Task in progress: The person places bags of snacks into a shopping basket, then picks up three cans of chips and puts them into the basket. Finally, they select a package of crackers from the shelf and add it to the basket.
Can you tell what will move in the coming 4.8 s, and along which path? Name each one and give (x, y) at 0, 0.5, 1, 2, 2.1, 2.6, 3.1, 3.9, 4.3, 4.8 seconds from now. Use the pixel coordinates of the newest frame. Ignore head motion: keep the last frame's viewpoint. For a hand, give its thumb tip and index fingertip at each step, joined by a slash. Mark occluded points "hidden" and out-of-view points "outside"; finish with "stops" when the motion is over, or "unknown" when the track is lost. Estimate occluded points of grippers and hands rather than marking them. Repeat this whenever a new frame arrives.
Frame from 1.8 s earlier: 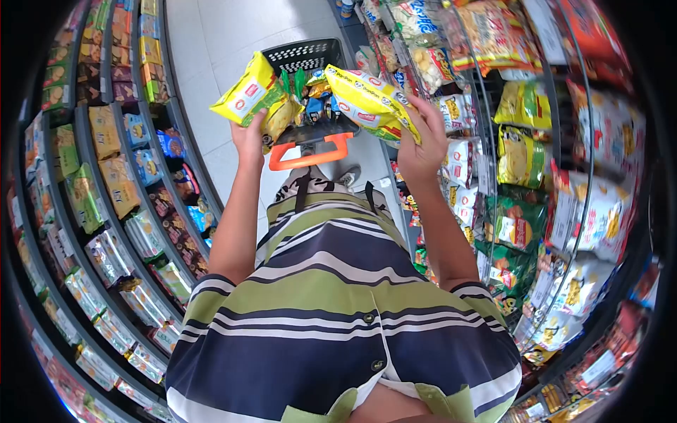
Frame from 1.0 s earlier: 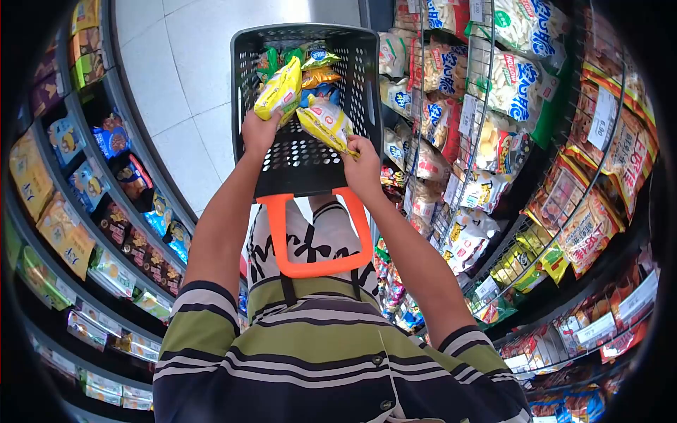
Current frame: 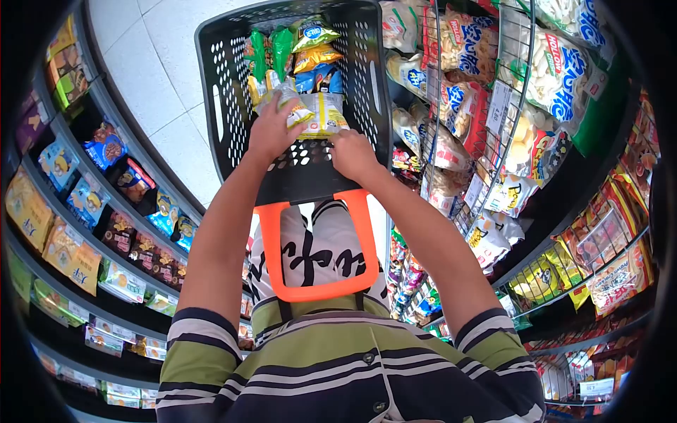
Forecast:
black shopping basket with orange handle: (296, 111) (296, 111) (296, 111) (295, 113) (294, 113) (306, 100) (300, 107) (291, 105) (292, 106) (287, 101)
yellow snack bag: (284, 105) (278, 103) (274, 106) (272, 110) (271, 110) (272, 99) (263, 97) stops
left hand: (298, 125)/(293, 102) (284, 141)/(283, 133) (291, 153)/(281, 113) (280, 134)/(278, 127) (277, 135)/(275, 128) (290, 146)/(291, 122) (312, 255)/(310, 237) (335, 281)/(320, 272) (341, 280)/(328, 265) (339, 274)/(328, 259)
right hand: (331, 153)/(334, 145) (336, 190)/(336, 179) (347, 266)/(350, 256) (352, 268)/(352, 264) (354, 268)/(352, 263) (355, 275)/(357, 273) (360, 277)/(366, 278) (365, 272)/(365, 265) (339, 295)/(349, 288) (341, 294)/(351, 283)

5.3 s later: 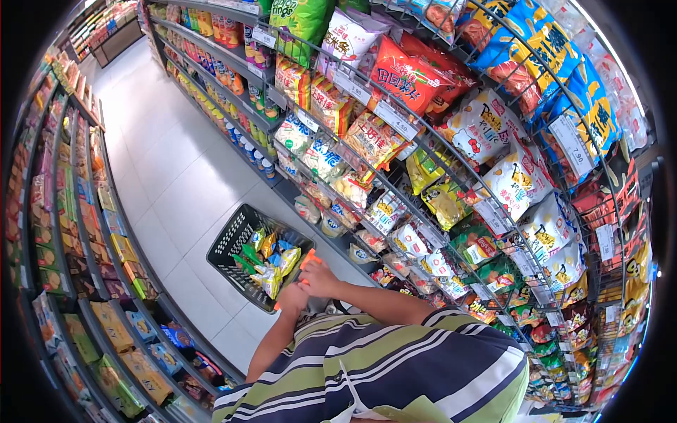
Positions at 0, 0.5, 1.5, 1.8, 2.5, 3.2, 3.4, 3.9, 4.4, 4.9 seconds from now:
black shopping basket with orange handle: (260, 256) (244, 248) (223, 233) stops
left hand: (302, 285)/(301, 287) (290, 276)/(288, 278) (263, 260)/(257, 261) stops
right hand: (301, 287)/(304, 280) (286, 275)/(288, 271) (368, 164)/(381, 164) (391, 140)/(409, 143) (386, 142)/(388, 142) (397, 138)/(399, 137) (393, 140)/(393, 138) (395, 142)/(401, 139) (391, 147)/(392, 141) (399, 156)/(398, 145)

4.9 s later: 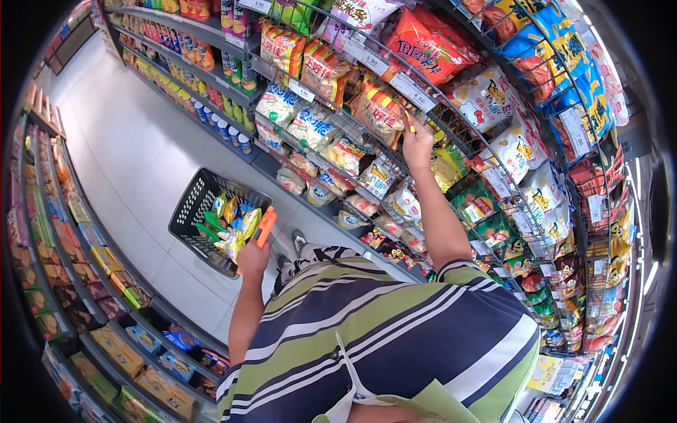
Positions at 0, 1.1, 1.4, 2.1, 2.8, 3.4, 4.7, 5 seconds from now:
black shopping basket with orange handle: (219, 221) (219, 236) (219, 236) (225, 230) (222, 218) (216, 221) (221, 228) (220, 228)
red and yellow striped snack bag: (381, 111) (257, 196) (249, 216) (240, 233) (226, 218) (226, 218) (219, 214) (213, 213)
left hand: (266, 244)/(257, 247) (286, 257)/(280, 258) (288, 260)/(283, 262) (298, 271)/(293, 274) (293, 260)/(288, 266) (294, 249)/(291, 254) (294, 256)/(289, 260) (295, 260)/(292, 264)
right hand: (406, 124)/(405, 113) (272, 195)/(264, 186) (249, 207)/(246, 203) (243, 216)/(238, 215) (291, 220)/(296, 220) (244, 216)/(240, 212) (251, 218)/(249, 210) (244, 221)/(244, 214)

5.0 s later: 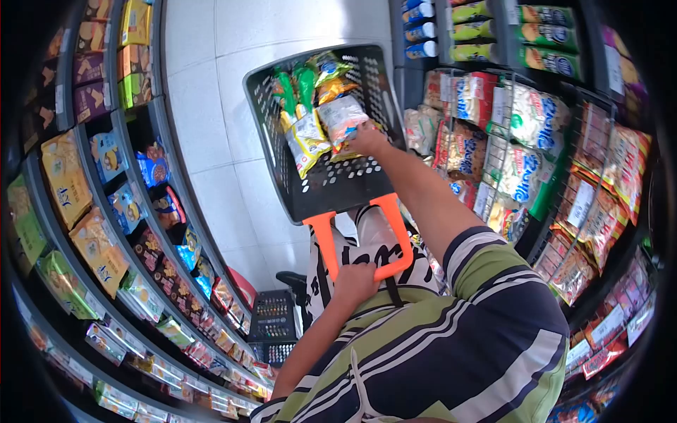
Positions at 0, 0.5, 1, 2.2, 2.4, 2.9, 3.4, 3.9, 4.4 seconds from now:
black shopping basket with orange handle: (324, 133) (344, 129) (345, 124) (331, 83) (327, 64) (338, 8) outside outside outside
red and yellow striped snack bag: (344, 121) outside stops
left hand: (377, 279)/(369, 276) (390, 265)/(375, 258) (379, 240)/(360, 231) (344, 221)/(331, 207) (334, 201)/(322, 187) (323, 146)/(311, 134) (345, 51)/(328, 42) outside outside
right hand: (351, 143)/(357, 131) (361, 221)/(369, 215) (378, 255)/(376, 236) (347, 213)/(345, 204) (342, 197)/(340, 187) (331, 143)/(327, 136) (345, 49)/(345, 49) (352, 6)/(354, 7) outside

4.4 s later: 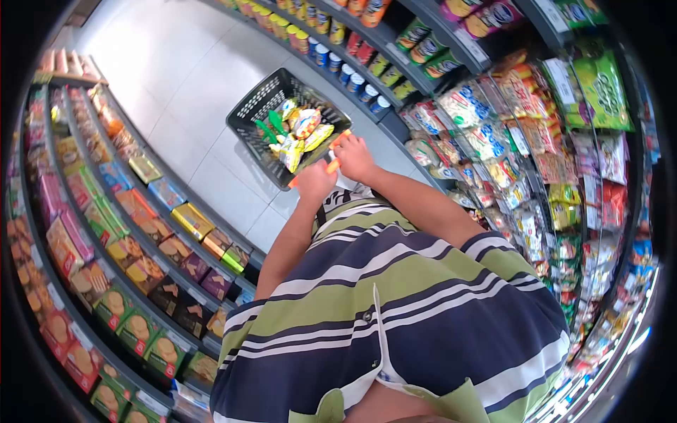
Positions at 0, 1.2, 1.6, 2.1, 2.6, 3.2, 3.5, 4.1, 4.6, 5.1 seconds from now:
black shopping basket with orange handle: (288, 128) (296, 126) (296, 127) (296, 126) (287, 122) (284, 111) (276, 112) (277, 109) (295, 103) (297, 103)
left hand: (333, 170)/(325, 170) (335, 169)/(322, 170) (335, 170)/(322, 170) (334, 169)/(321, 169) (331, 160)/(319, 162) (328, 155)/(317, 160) stops
right hand: (341, 160)/(338, 154) (346, 167)/(339, 151) (347, 167)/(338, 153) (347, 166)/(340, 154) (364, 160)/(361, 143) (412, 147)/(402, 146) (401, 133)/(402, 133) (394, 121)/(396, 123) (407, 121)/(403, 123) (410, 120)/(405, 122)

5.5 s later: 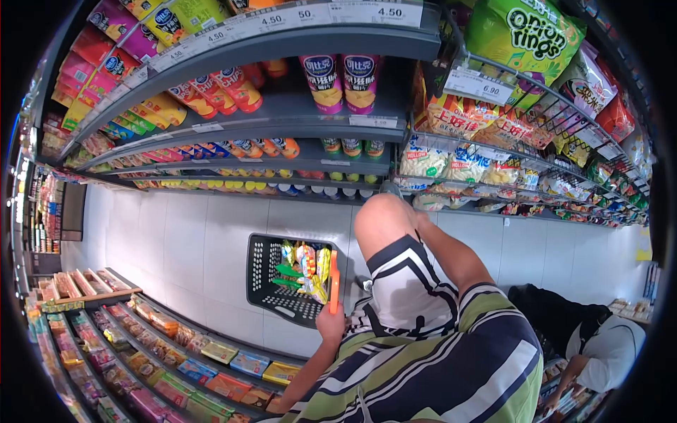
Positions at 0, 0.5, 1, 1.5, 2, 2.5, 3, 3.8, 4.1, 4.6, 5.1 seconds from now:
black shopping basket with orange handle: (292, 279) (293, 278) (295, 276) (295, 275) (296, 274) (295, 272) (292, 274) (286, 283) (279, 295) (270, 308) (272, 304)
left hand: (339, 303)/(337, 309) (340, 302)/(338, 307) (340, 301)/(338, 307) (340, 301)/(338, 306) (340, 302)/(337, 306) (340, 302)/(337, 307) (338, 304)/(336, 308) (337, 304)/(333, 310) (334, 304)/(330, 309) (326, 299)/(324, 302) (325, 297)/(324, 301)
right hand: (395, 210)/(391, 214) (400, 208)/(397, 212) (399, 211)/(396, 215) (398, 215)/(397, 219) (399, 218)/(399, 222) (399, 222)/(400, 226) (400, 223)/(402, 228) (405, 207)/(401, 210) (396, 173)/(391, 183) (370, 184)/(394, 170) (404, 163)/(405, 175)

